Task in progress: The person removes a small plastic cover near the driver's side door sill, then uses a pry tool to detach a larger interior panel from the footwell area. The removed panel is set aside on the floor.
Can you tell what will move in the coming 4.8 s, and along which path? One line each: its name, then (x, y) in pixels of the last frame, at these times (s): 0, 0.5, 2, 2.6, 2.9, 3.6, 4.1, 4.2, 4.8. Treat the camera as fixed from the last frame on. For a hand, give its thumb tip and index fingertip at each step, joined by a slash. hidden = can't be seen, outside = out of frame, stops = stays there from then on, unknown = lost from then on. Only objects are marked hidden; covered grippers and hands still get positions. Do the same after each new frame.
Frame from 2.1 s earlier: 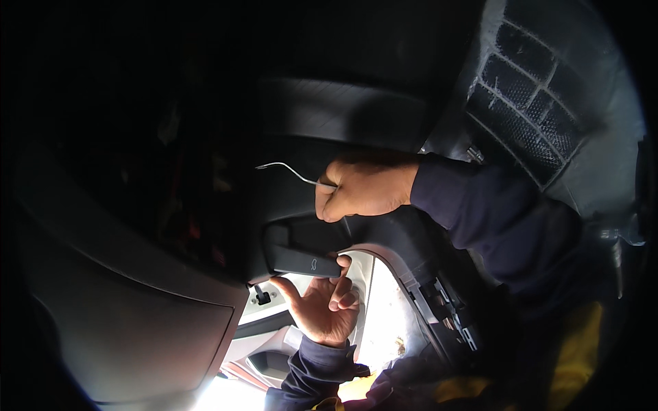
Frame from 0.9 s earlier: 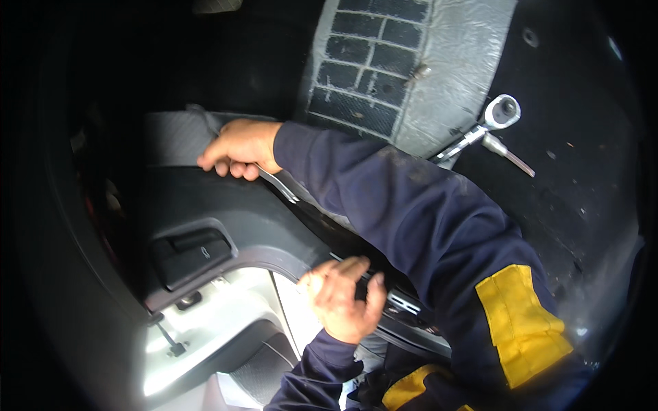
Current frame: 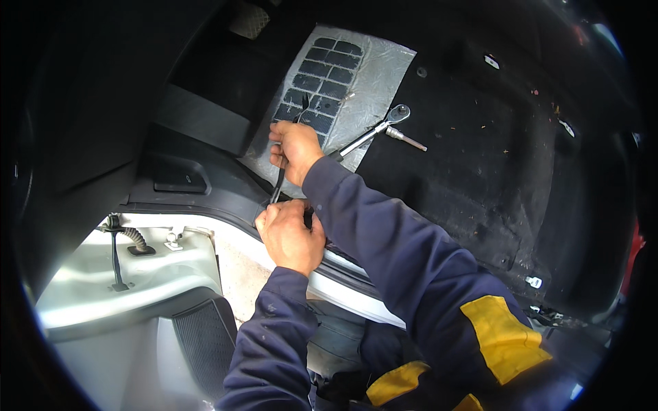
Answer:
metal pry tool: (288, 151) (357, 97) hidden (398, 96) stops
left hand: (315, 216)/(307, 208) (320, 213)/(309, 207) (286, 207)/(282, 198) stops
right hand: (273, 125)/(272, 127) (356, 99)/(351, 83) outside outside outside outside outside outside outside

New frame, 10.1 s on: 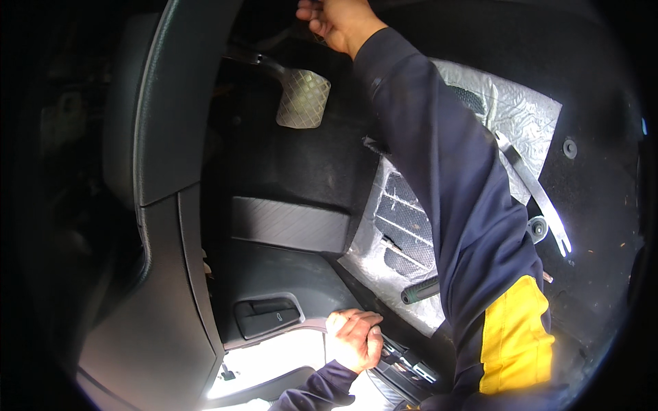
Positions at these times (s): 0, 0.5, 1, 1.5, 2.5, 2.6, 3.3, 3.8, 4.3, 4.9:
right hand: outside outside outside outside/(309, 1) outside outside outside (311, 13)/(305, 15) (309, 4)/(302, 8) outside/(310, 2)

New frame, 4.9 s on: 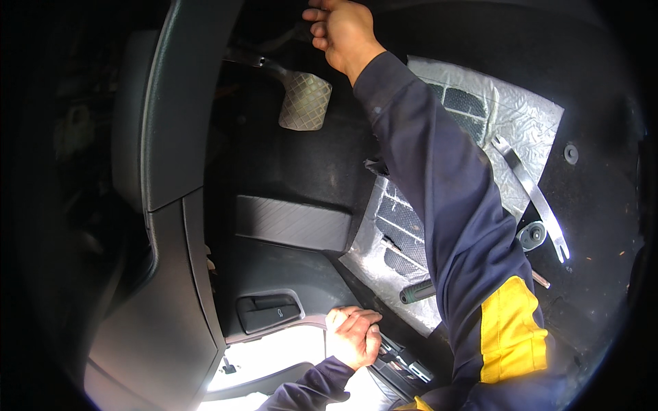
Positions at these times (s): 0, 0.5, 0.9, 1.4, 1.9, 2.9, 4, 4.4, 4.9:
small metal screwdriver bit: hidden hidden (321, 3) hidden hidden (353, 23) (375, 31) (390, 27) (390, 25)
right hand: outside/(312, 4) outside/(314, 5) outside outside outside (341, 33)/(342, 36) (377, 30)/(368, 34) (391, 26)/(385, 19) (381, 31)/(391, 44)

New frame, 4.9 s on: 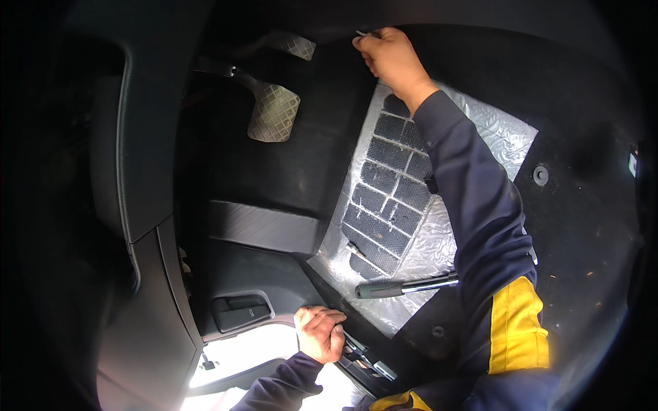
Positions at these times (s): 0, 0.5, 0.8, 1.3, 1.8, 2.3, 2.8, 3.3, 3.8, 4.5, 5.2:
long dark gray trim panel: (447, 11) (447, 11) (447, 11) (447, 11) (447, 11) (447, 11) (447, 11) (447, 11) (447, 11) (447, 11) (486, 1)
small metal screwdriver bit: (365, 34) (363, 37) (360, 40) (360, 41) (359, 40) (360, 41) (358, 42) (358, 42) (355, 46) (357, 46) hidden
left hand: (339, 327)/(342, 319) (351, 257)/(345, 240) (295, 32)/(276, 18) (296, 14)/(286, 8) (288, 13)/(283, 9) (291, 12)/(283, 9) (286, 8)/(282, 7) (277, 4)/(279, 7) (275, 10)/(270, 10) (320, 115)/(314, 94) (370, 348)/(373, 337)
right hand: (355, 39)/(365, 53) (353, 42)/(354, 49) (352, 45)/(355, 55) (354, 46)/(355, 54) (352, 46)/(353, 50) (353, 46)/(353, 49) (352, 48)/(354, 56) (351, 47)/(352, 51) (349, 52)/(348, 49) (351, 49)/(350, 40) (345, 29)/(355, 54)

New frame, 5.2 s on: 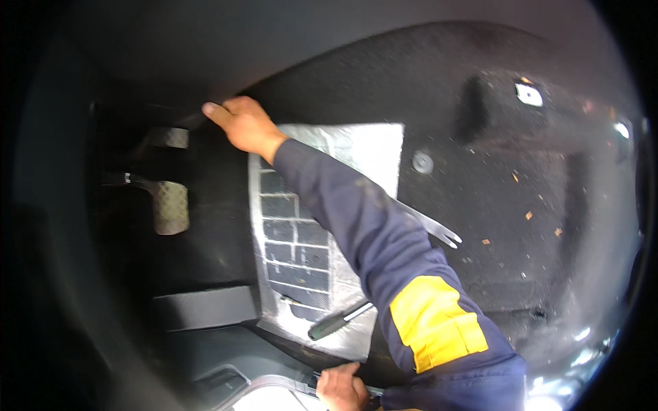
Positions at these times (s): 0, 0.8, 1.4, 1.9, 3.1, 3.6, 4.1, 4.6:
long dark gray trim panel: (329, 23) (317, 38) (452, 34) (469, 137) (487, 238) (498, 271) (495, 290) (482, 281)
left hand: (356, 376)/(354, 366) (344, 367)/(350, 358) (343, 357)/(346, 351) (349, 353)/(349, 345) (338, 357)/(342, 346) (326, 377)/(330, 372) (325, 370)/(328, 362) (332, 368)/(332, 363)
right hand: (206, 108)/(224, 126) (349, 2)/(353, 26) (439, 85)/(464, 131) (550, 198)/(545, 216) (521, 312)/(513, 327) (516, 336)/(504, 354) (503, 341)/(493, 368) (511, 343)/(499, 367)

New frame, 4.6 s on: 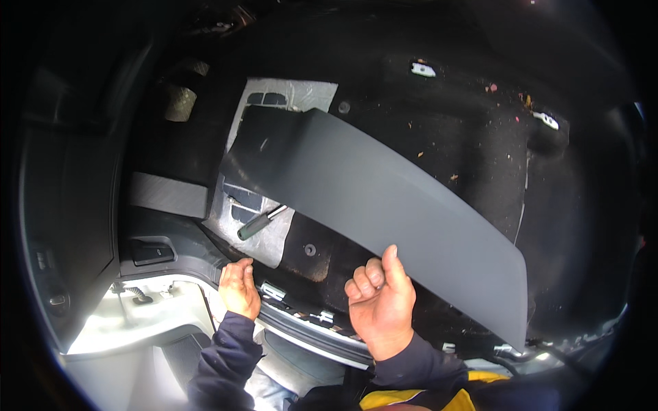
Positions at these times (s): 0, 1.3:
long dark gray trim panel: (375, 195) (339, 177)
left hand: (247, 269)/(248, 263) (256, 284)/(249, 272)
right hand: (395, 246)/(383, 269) (408, 248)/(377, 280)

